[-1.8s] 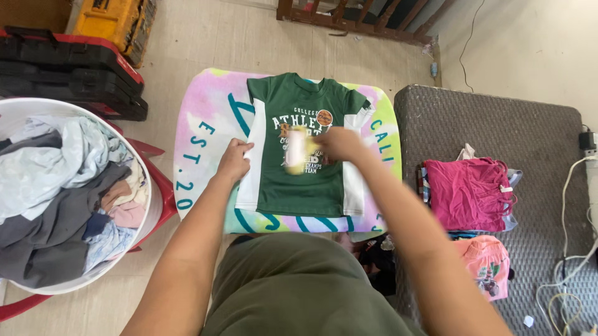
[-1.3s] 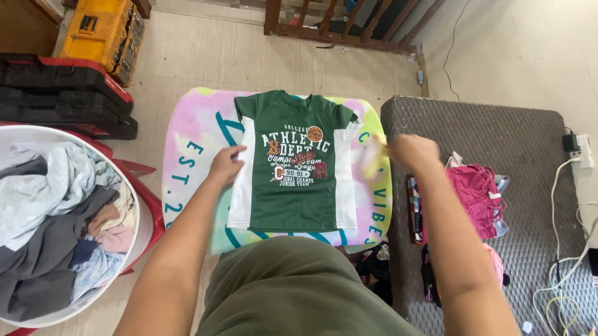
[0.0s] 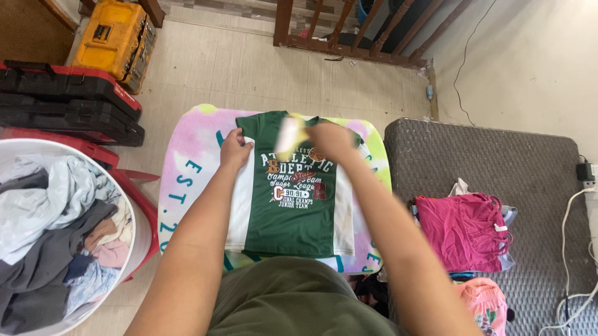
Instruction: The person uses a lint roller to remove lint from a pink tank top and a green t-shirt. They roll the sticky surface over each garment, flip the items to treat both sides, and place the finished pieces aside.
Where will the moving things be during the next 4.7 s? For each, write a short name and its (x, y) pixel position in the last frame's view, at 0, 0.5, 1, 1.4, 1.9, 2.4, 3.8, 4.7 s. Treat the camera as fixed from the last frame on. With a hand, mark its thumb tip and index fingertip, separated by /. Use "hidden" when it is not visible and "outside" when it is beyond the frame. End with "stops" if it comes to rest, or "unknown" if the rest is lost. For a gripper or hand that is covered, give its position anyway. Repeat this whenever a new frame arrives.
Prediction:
yellow lint roller: (292, 136) (302, 141) (348, 151) (350, 150) (304, 209) (319, 219) (336, 246) (341, 236)
green and white t-shirt: (293, 185) (291, 183) (294, 182) (293, 186) (293, 186) (293, 186) (293, 186) (291, 200)
left hand: (252, 144)/(241, 132) (248, 133)/(247, 132) (225, 136)/(223, 128) (219, 159)/(201, 136) (234, 210)/(229, 208) (242, 241)/(240, 218) (232, 256)/(236, 220) (337, 150)/(339, 125)
right hand: (313, 142)/(309, 133) (317, 138)/(316, 135) (368, 148)/(363, 146) (369, 154)/(370, 149) (323, 214)/(319, 202) (343, 225)/(339, 217) (356, 252)/(346, 239) (341, 257)/(349, 256)

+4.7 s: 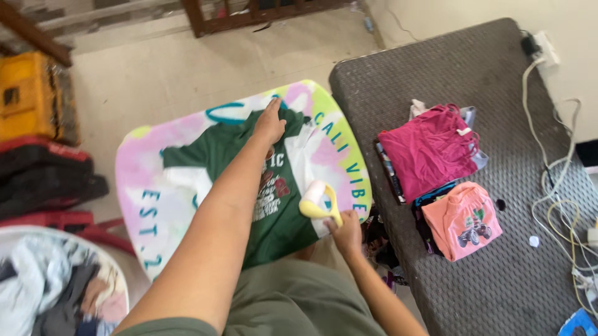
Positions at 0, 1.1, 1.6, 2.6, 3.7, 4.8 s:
yellow lint roller: (320, 203) (319, 146) (314, 187) (381, 183) (350, 146) (346, 120)
green and white t-shirt: (262, 187) (220, 143) (251, 164) (256, 165) stops
left hand: (286, 122)/(280, 97) (156, 208)/(159, 201) (215, 239)/(210, 229) (230, 255)/(207, 240) (217, 218)/(186, 199) (211, 201)/(179, 155)
right hand: (327, 222)/(334, 218) (331, 168)/(332, 163) (323, 207)/(330, 199) (380, 171)/(381, 162) (357, 141)/(362, 131) (353, 112)/(357, 108)

